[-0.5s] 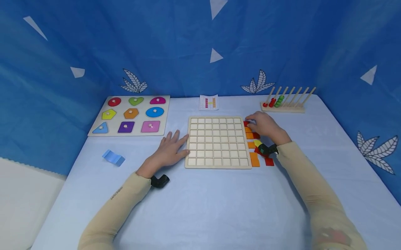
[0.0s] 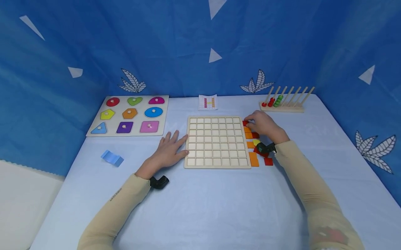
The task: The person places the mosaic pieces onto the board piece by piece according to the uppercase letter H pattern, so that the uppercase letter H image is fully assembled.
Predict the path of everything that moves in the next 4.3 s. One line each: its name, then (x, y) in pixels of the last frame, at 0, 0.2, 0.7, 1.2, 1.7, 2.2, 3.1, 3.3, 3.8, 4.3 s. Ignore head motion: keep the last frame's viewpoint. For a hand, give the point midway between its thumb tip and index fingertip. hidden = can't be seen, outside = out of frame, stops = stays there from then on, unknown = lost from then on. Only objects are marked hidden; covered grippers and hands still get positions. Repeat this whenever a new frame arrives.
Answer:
red square mosaic tile: (246, 123) (246, 123) (245, 122) (246, 123) (246, 122) (238, 118) (210, 124) stops
right hand: (247, 123) (246, 123) (245, 122) (245, 122) (246, 122) (237, 120) (207, 126) stops

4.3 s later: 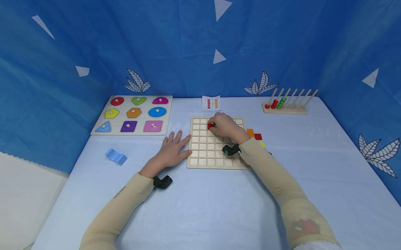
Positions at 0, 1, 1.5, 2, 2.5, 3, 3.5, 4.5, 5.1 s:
red square mosaic tile: (258, 137) (258, 137) (258, 137) (258, 137) (258, 137) (258, 136) (257, 135) (258, 134) (250, 131)
right hand: (208, 128) (219, 124) (247, 124) (259, 130) (260, 132) (259, 136) (258, 136) (259, 136) (250, 133)

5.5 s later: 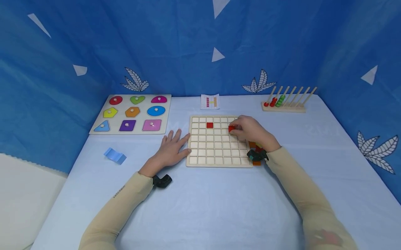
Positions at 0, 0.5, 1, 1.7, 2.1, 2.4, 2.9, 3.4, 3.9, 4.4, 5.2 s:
red square mosaic tile: (232, 128) (217, 128) (212, 129) stops
right hand: (230, 130) (215, 129) (209, 130) stops

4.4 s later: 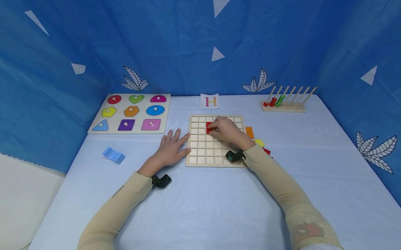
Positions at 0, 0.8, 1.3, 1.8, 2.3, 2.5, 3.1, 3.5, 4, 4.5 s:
right hand: (208, 131) (209, 131) (221, 129) (242, 136) (256, 142) (263, 146) (267, 153) (266, 154) (266, 152) (268, 150)

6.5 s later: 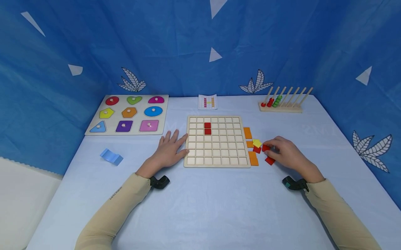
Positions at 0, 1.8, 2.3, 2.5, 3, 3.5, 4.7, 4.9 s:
red square mosaic tile: (266, 148) (224, 137) (212, 137) (209, 136) stops
right hand: (266, 150) (223, 138) (210, 139) stops

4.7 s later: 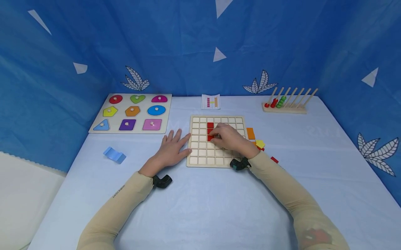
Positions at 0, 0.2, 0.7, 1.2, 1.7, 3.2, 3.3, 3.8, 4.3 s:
right hand: (210, 139) (210, 139) (210, 139) (210, 139) (219, 136) (258, 151) (259, 152) (262, 153) (262, 153)

